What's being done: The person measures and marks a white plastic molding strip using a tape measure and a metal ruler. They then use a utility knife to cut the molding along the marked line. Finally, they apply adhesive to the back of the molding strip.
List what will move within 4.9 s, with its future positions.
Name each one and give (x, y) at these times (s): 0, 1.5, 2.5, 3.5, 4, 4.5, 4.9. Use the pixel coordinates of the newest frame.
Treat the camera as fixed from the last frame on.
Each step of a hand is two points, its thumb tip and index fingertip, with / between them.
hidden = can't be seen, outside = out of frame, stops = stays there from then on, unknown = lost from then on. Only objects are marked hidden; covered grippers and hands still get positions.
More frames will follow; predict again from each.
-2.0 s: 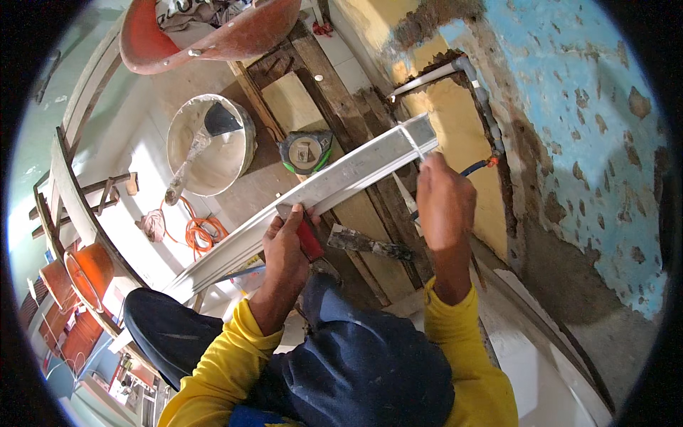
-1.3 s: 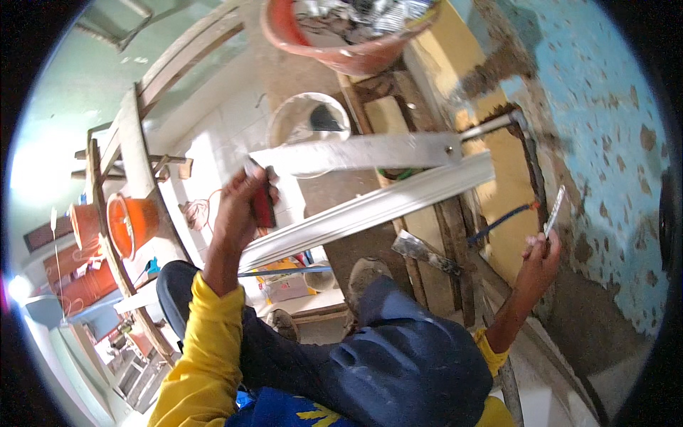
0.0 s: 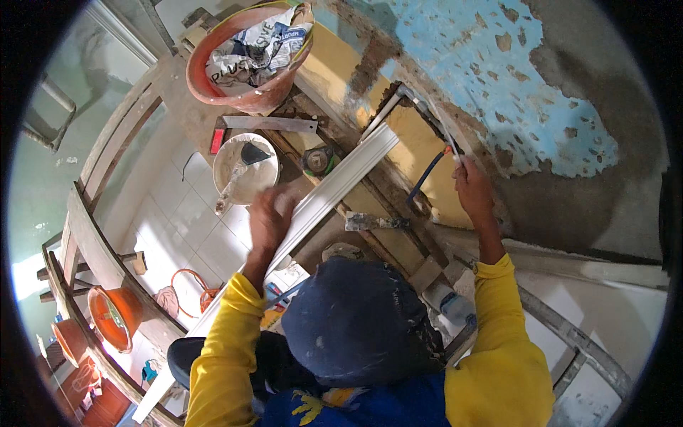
thin hacksaw blade: (452, 144) (383, 155) stops
left hand: (292, 201)/(284, 190) (309, 248)/(296, 217) (310, 246)/(297, 216) (309, 247)/(294, 217) (308, 250)/(293, 220) (309, 249)/(294, 218) (363, 222)/(343, 189)
right hand: (459, 166)/(457, 159) (413, 166)/(412, 158) (413, 164)/(412, 156) (413, 165)/(410, 156) (416, 165)/(411, 157) stops

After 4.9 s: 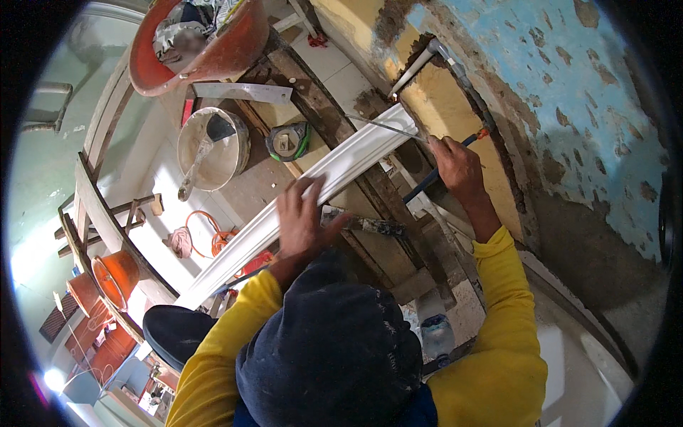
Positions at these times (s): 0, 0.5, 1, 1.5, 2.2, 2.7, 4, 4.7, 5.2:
white molding strip: (272, 222) (284, 212) stops
thin hacksaw blade: (393, 129) (393, 129) (393, 130) (397, 132) (409, 136) (389, 126) (388, 125) (397, 129) (408, 133)
left hand: (347, 217)/(322, 176) (372, 170)/(354, 131) stops
right hand: (437, 151)/(434, 140) (436, 149)/(432, 137) (439, 150)/(434, 138) (442, 154)/(434, 140) (450, 158)/(445, 144) (437, 150)/(429, 135) (434, 146)/(425, 131) (441, 152)/(434, 137) (453, 156)/(445, 141)

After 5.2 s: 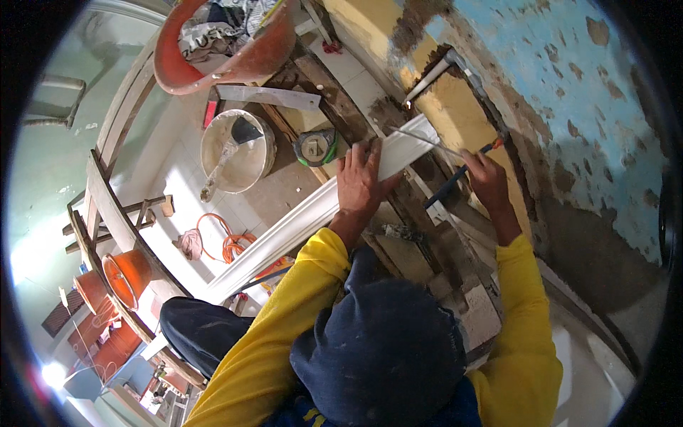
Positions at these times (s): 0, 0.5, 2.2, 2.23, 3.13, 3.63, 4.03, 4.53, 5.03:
thin hacksaw blade: (429, 142) (418, 137) (435, 144) (440, 146) (413, 135) (441, 147) (439, 145) (413, 133) (442, 148)

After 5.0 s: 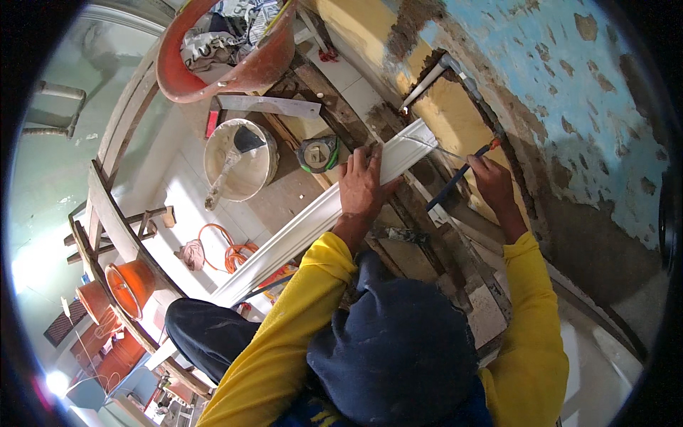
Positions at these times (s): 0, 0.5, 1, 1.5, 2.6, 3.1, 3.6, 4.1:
white molding strip: (311, 221) (309, 218) (310, 217) (304, 222) (321, 207) (242, 289) stops
thin hacksaw blade: (440, 149) (411, 135) (445, 150) (461, 127) (528, 164) (507, 171) (385, 157) (437, 158)
green and black tape measure: (318, 154) (318, 154) (318, 154) (318, 154) (318, 154) (318, 154) (342, 204) (284, 252)
left hand: (396, 182)/(378, 144) (397, 181)/(379, 143) (396, 180)/(378, 143) (391, 187)/(377, 151) (322, 222)/(324, 204) (327, 177)/(330, 134) (346, 230)/(343, 180) (296, 259)/(300, 243)
right hand: (473, 164)/(465, 152) (459, 155)/(451, 143) (467, 161)/(465, 153) (468, 161)/(464, 164) (519, 187)/(511, 186) (486, 189)/(480, 193) (370, 200)/(366, 194) (411, 192)/(414, 197)

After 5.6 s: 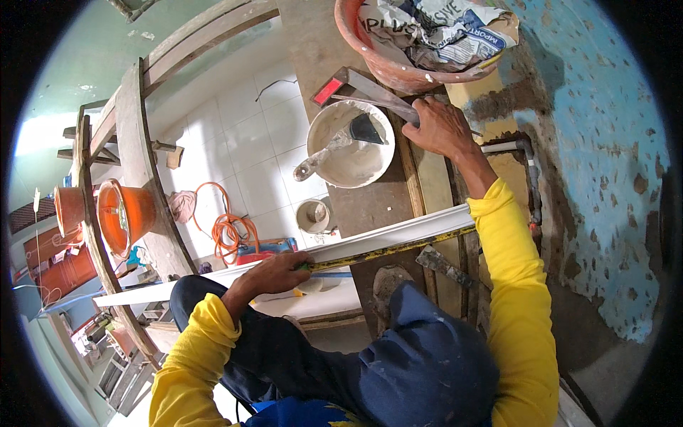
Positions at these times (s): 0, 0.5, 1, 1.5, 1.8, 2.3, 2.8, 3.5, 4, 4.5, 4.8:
metal try square with red handle: (374, 93) (375, 105) (481, 226) outside outside (102, 404) (102, 383) (100, 366) (85, 344) (70, 312) (75, 310)
thin hacksaw blade: hidden hidden (527, 259) hidden hidden hidden hidden hidden hidden (94, 297) (102, 276)
green and black tape measure: (302, 265) (302, 262) (266, 275) (192, 331) (171, 355) (147, 352) (127, 337) (108, 339) (97, 332) (101, 319) (101, 315)
left hand: (308, 275)/(311, 264) (314, 275)/(313, 270) (297, 281)/(295, 267) (224, 329)/(223, 315) (198, 351)/(199, 338) (168, 350)/(173, 340) (144, 336)/(148, 327) (122, 339)/(124, 332) (110, 331)/(110, 325) (114, 320)/(114, 312) (113, 314)/(112, 307)
right hand: (411, 122)/(421, 112) (436, 166)/(434, 151) (485, 313)/(480, 304) (494, 412)/(499, 402) outside outside outside (133, 399)/(143, 402) (118, 373)/(123, 373) (97, 313)/(98, 308) (105, 289)/(106, 283)

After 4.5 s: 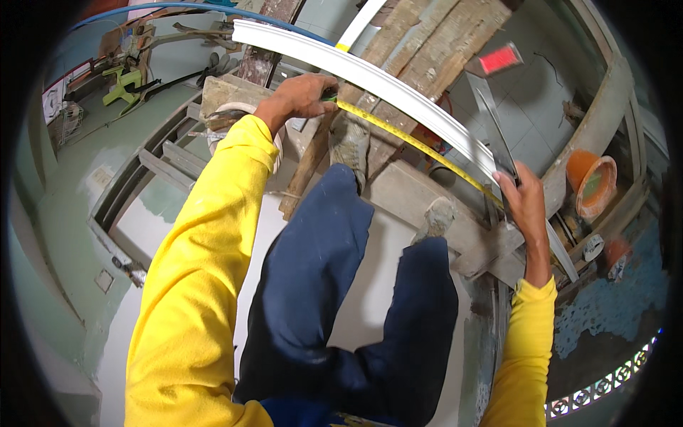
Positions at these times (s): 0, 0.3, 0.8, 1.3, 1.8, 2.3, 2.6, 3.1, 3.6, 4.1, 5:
metal try square with red handle: (489, 112) (378, 48) (366, 62) (314, 89) stops
thin hacksaw blade: (502, 133) (455, 61) (467, 60) (481, 50) (455, 31) (410, 45) (397, 54) (396, 85) (383, 115) (375, 111) (371, 109)
green and black tape measure: (326, 96) (307, 75) (297, 63) (303, 63) (305, 60) (304, 62) (305, 61) (302, 63) (305, 59) stops
left hand: (332, 107)/(331, 88) (309, 85)/(309, 69) (298, 69)/(302, 59) (302, 69)/(305, 59) (308, 61)/(306, 57) (307, 63)/(305, 60) (306, 63)/(305, 59) (306, 65)/(304, 58) (308, 61)/(307, 56) stops
right hand: (499, 174)/(504, 169) (461, 97)/(467, 91) (470, 83)/(479, 80) (479, 64)/(486, 61) (458, 48)/(461, 43) (410, 49)/(406, 46) (392, 52)/(392, 43) (388, 57)/(388, 54) (354, 77)/(357, 77) (336, 68)/(346, 71) (333, 66)/(344, 69)

